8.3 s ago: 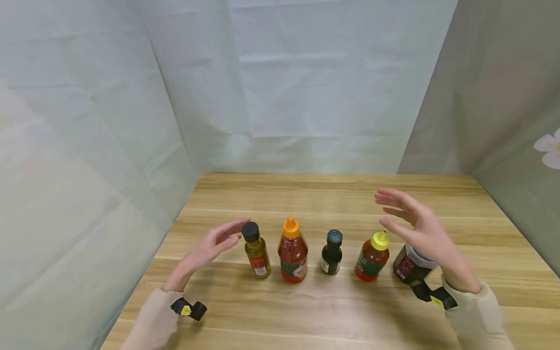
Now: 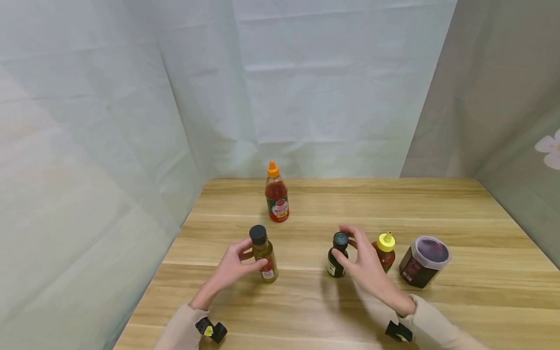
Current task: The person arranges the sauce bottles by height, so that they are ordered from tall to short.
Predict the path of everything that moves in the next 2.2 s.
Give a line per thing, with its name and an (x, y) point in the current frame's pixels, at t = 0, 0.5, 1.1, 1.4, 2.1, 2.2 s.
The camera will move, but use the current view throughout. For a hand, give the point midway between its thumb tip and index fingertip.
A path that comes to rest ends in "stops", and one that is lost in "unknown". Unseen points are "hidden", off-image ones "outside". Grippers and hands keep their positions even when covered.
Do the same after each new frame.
olive-yellow bottle with black cap: (264, 256) (264, 256) (263, 255) (263, 256) (279, 235) (281, 229)
left hand: (256, 250) (256, 251) (256, 251) (256, 251) (272, 228) (275, 223)

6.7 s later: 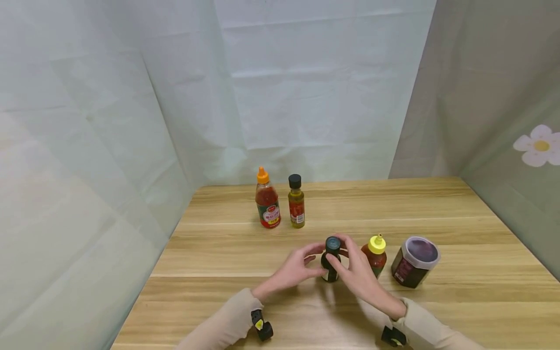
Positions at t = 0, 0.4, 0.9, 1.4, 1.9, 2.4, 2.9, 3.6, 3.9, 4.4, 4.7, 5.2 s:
red sauce bottle with yellow cap: (374, 258) (374, 258) (374, 258) (374, 258) (374, 258) (371, 262) (370, 261) (362, 228) (358, 216) (345, 206) (339, 205) (330, 202)
right hand: (320, 247) (322, 246) (334, 244) (360, 235) (367, 238) (362, 251) (362, 253) (355, 222) (349, 211) (336, 199) (329, 196) (319, 194)

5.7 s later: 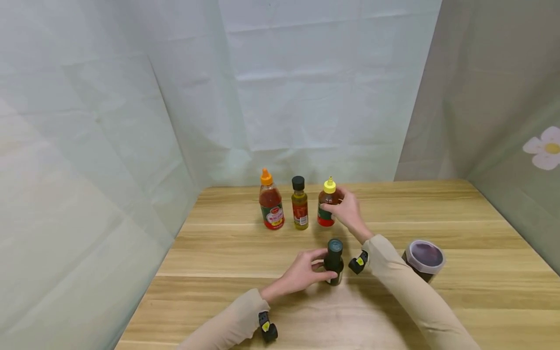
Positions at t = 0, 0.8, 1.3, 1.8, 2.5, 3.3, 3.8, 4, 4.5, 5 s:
right hand: (316, 196) (313, 198) (313, 201) (316, 200) (327, 200) (348, 203) (368, 213) (375, 217) (394, 240) (411, 255)

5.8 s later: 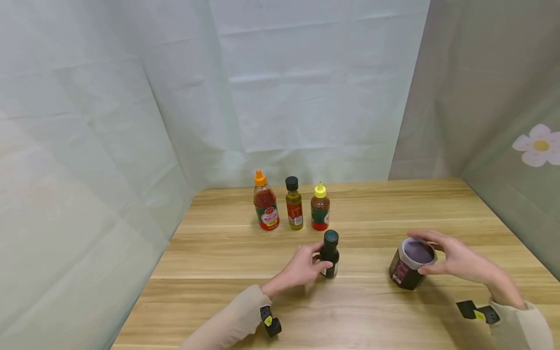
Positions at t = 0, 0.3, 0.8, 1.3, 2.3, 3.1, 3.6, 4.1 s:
small dark bottle with dark green cap: (329, 256) (333, 243) (341, 230) (347, 221) (349, 214) stops
dark purple jar with clear lid: (412, 263) (412, 263) (412, 263) (412, 263) (411, 263) (410, 258) (402, 228) (391, 215)
left hand: (324, 255) (328, 243) (336, 230) (340, 218) (342, 211) stops
right hand: (404, 253) (404, 253) (404, 254) (403, 253) (403, 255) (403, 246) (396, 219) (383, 205)

